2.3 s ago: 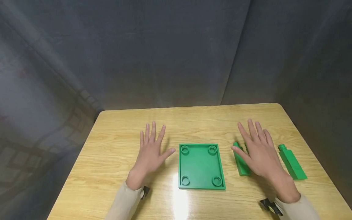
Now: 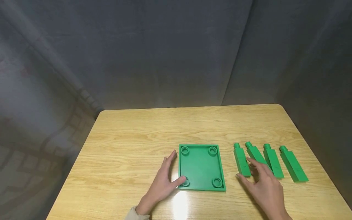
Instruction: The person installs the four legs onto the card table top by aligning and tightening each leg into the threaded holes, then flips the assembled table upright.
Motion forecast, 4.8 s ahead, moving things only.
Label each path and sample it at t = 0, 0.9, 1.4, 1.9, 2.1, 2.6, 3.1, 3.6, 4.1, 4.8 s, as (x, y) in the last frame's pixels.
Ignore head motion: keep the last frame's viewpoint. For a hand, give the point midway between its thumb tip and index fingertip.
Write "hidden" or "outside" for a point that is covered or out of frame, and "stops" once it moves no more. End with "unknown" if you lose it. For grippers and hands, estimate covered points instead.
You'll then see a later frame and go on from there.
green plastic table leg: (241, 160) (241, 160) (238, 160) (242, 160) (243, 161) (247, 164) (236, 157) (212, 146) (196, 139) (186, 141)
left hand: (182, 165) (187, 174) stops
right hand: (246, 169) (247, 173) (248, 175) (253, 168) (254, 167) (259, 166) (243, 153) (216, 139) (197, 131) (184, 134)

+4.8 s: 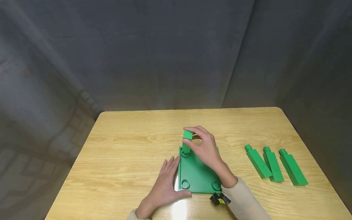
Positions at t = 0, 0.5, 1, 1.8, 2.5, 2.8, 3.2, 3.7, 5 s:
right hand: (185, 136) (182, 139) (182, 140) (185, 140) (185, 141) stops

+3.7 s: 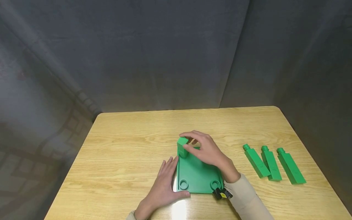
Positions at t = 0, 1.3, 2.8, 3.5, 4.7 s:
right hand: (183, 142) (184, 144) (182, 145) (183, 145) (237, 152)

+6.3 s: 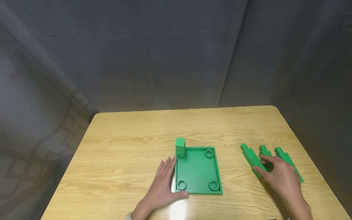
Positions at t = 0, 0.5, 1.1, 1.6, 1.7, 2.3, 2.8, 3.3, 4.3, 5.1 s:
green plastic table leg: (253, 159) (250, 159) (252, 160) (252, 159) (252, 158) (253, 155) (248, 155) (236, 155) (214, 146) (213, 147)
right hand: (262, 164) (258, 164) (257, 167) (261, 164) (264, 162) (267, 156) (264, 156) (247, 151) (221, 137) (216, 142)

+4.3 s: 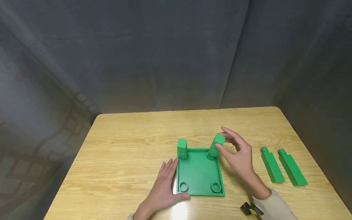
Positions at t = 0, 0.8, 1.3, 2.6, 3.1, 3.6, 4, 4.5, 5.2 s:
right hand: (223, 138) (218, 143) (219, 143) (218, 145) (221, 145) (216, 146) (219, 145) (217, 143) (220, 147)

